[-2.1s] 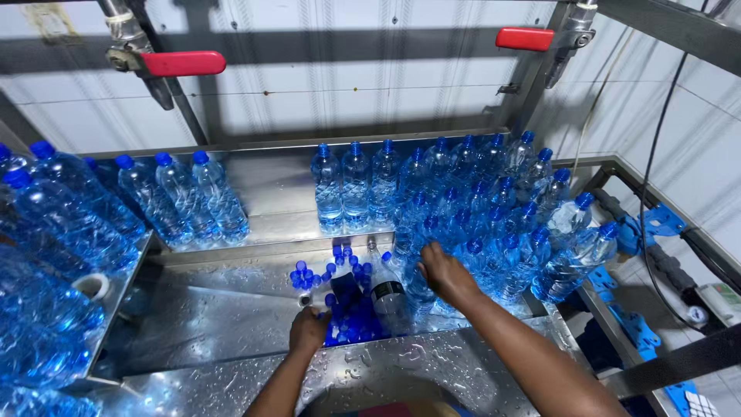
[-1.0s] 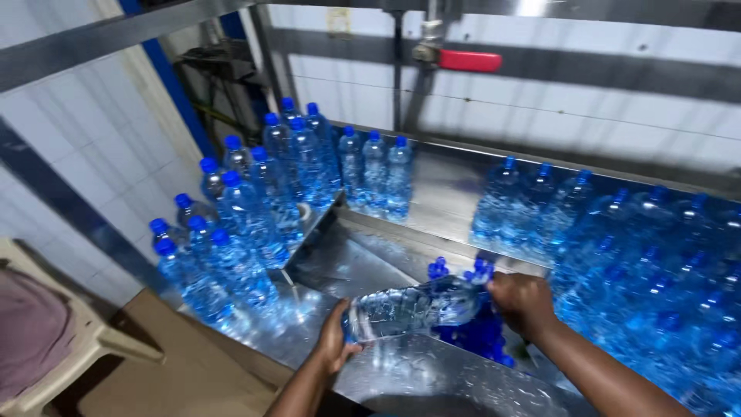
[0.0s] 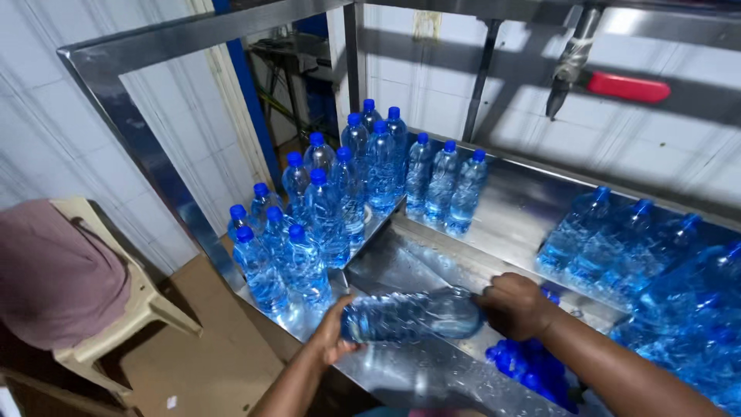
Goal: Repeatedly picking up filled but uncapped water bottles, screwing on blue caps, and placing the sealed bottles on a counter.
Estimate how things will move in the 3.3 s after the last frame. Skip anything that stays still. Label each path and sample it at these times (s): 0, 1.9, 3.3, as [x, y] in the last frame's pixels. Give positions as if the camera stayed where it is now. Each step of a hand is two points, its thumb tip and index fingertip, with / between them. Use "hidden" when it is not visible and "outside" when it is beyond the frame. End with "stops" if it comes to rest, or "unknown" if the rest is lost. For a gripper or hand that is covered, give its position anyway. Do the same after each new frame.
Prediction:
small blue water bottle: [411, 316] [265, 298] [265, 298]
small blue water bottle: [574, 229] [574, 229] [569, 245]
left hand: [351, 294]/[363, 305] [349, 363]/[331, 350] [436, 319]/[429, 310]
right hand: [478, 305]/[470, 301] [486, 325]/[483, 305] [564, 214]/[575, 210]

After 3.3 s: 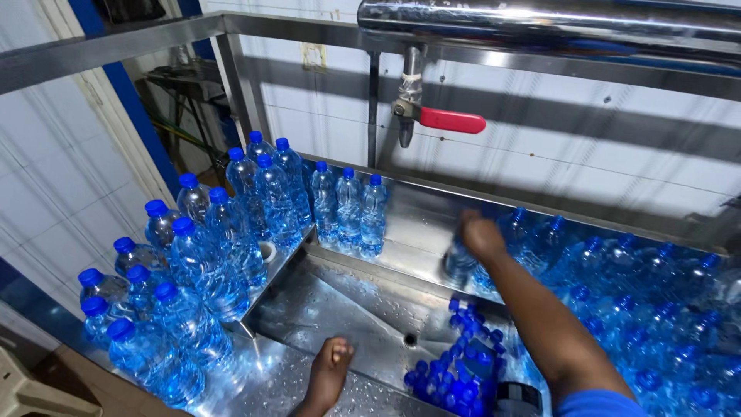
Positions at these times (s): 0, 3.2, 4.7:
small blue water bottle: [463, 255] [324, 256] [323, 245]
small blue water bottle: [509, 237] [509, 237] [418, 321]
left hand: [352, 349]/[346, 340] [322, 268]/[310, 269] [355, 313]/[382, 331]
right hand: [459, 225]/[468, 221] [455, 324]/[461, 318] [459, 295]/[454, 280]

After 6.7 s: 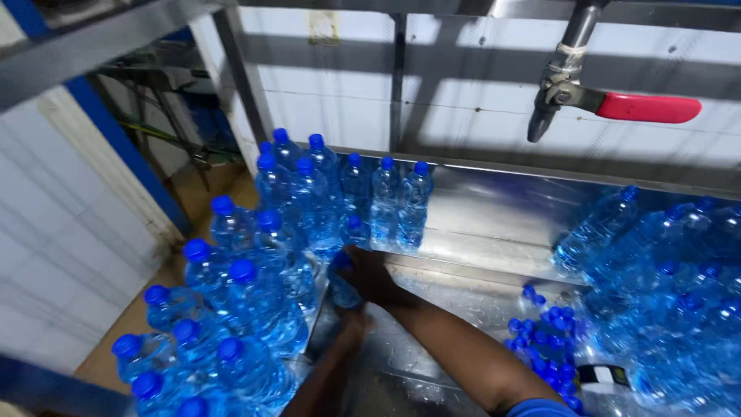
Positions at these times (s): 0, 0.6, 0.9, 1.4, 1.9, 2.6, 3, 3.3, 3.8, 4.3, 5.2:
small blue water bottle: [595, 229] [595, 229] [595, 229] [592, 237] [583, 256] [458, 333] [447, 349] [434, 366] [425, 392] [344, 326] [333, 314]
left hand: [383, 319]/[376, 290] [353, 300]/[331, 313] [365, 307]/[342, 316] [391, 315]/[373, 318] [392, 324]/[389, 325] [375, 318]/[396, 322] [374, 331]/[376, 327] [367, 332]/[377, 344] outside [370, 352]/[346, 337] [360, 327]/[369, 349]
right hand: [337, 267]/[342, 256] [510, 313]/[509, 309] [511, 304]/[506, 298] [608, 190]/[612, 176] [565, 208]/[571, 212] [528, 296]/[513, 278] [516, 313]/[503, 316] [512, 354]/[507, 329] [471, 320]/[488, 358] [341, 307]/[331, 299] [458, 360]/[465, 344]

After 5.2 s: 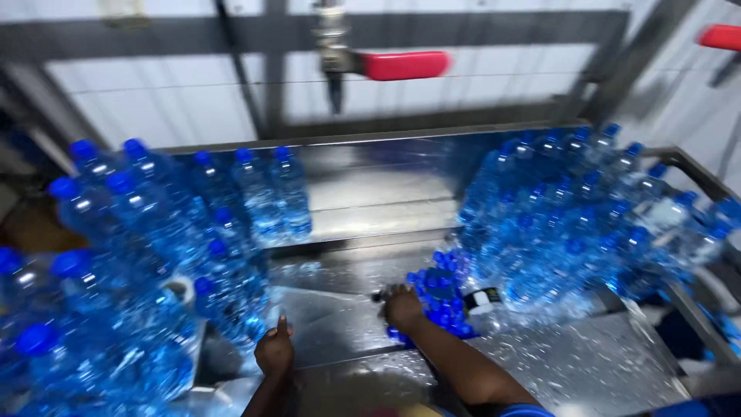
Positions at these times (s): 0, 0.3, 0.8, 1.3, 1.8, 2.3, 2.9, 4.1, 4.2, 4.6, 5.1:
small blue water bottle: hidden hidden [544, 275] [544, 265] [553, 280] [415, 330] [335, 349] [285, 266] [292, 256] [287, 238] [287, 238]
left hand: [280, 314]/[294, 332] [334, 306]/[341, 323] [409, 335]/[400, 325] [412, 305]/[394, 301] [422, 291]/[422, 296] [371, 332]/[348, 316] [269, 361]/[282, 371] [333, 295]/[314, 280] [332, 279]/[319, 273] [310, 240]/[313, 252] [317, 262]/[310, 270]
right hand: [381, 312]/[384, 297] [400, 318]/[394, 316] [454, 286]/[447, 273] [540, 229]/[539, 225] [536, 255]/[550, 257] [454, 283]/[446, 284] [387, 290]/[370, 282] [281, 240]/[291, 232] [279, 238]/[291, 227] [365, 280]/[371, 267] [465, 239]/[460, 244]

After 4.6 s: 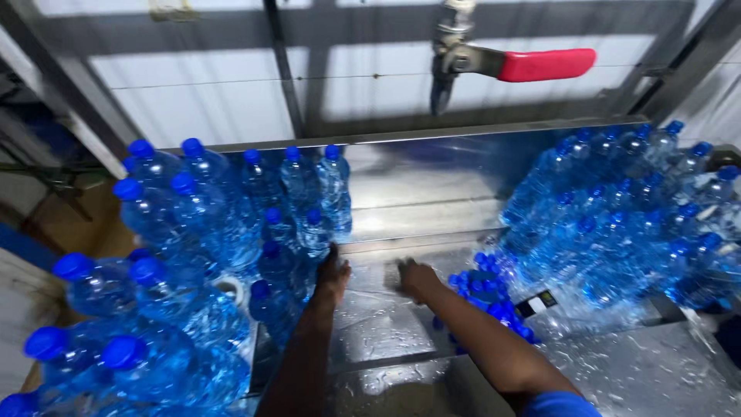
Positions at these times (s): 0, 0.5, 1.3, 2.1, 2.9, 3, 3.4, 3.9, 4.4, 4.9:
small blue water bottle: hidden hidden outside [479, 358] [442, 375] [448, 390] [341, 311] [328, 270] [311, 274] [311, 274]
left hand: [337, 240]/[339, 252] [343, 262]/[335, 270] [453, 280]/[455, 290] [344, 333]/[339, 324] [368, 347]/[337, 311] [400, 389]/[374, 375] [364, 329]/[363, 306] [369, 286]/[348, 276] [370, 298]/[347, 290] [407, 299]/[390, 291]
right hand: [394, 282]/[398, 268] [498, 241]/[493, 246] [574, 242]/[570, 229] [468, 271]/[479, 267] [459, 246]/[467, 278] [450, 256]/[474, 279] [332, 258]/[331, 265] [418, 242]/[417, 229] [457, 262]/[456, 258] [531, 187]/[527, 178]

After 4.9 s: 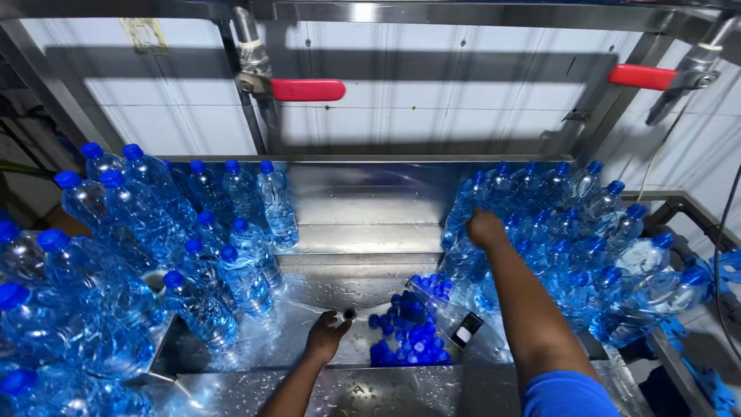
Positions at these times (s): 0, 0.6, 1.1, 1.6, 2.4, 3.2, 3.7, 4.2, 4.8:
small blue water bottle: [465, 255] [376, 317] [319, 341] [297, 345] [235, 326] [229, 310] stops
small blue water bottle: hidden hidden hidden hidden hidden hidden [496, 275] [486, 279] [369, 332]
left hand: [351, 320]/[339, 311] [310, 307]/[345, 305] [260, 329]/[273, 335] [268, 385]/[249, 322] [260, 359]/[235, 348] [309, 335]/[295, 319] [343, 326]/[332, 319] [389, 320]/[390, 315] [318, 344]/[310, 319]
right hand: [474, 221]/[475, 212] [425, 303]/[429, 301] [387, 314]/[402, 307] [361, 310]/[367, 291] [267, 268]/[266, 271] [383, 337]/[387, 337] [505, 230]/[515, 227] [491, 258]/[495, 266] [440, 286]/[424, 299]

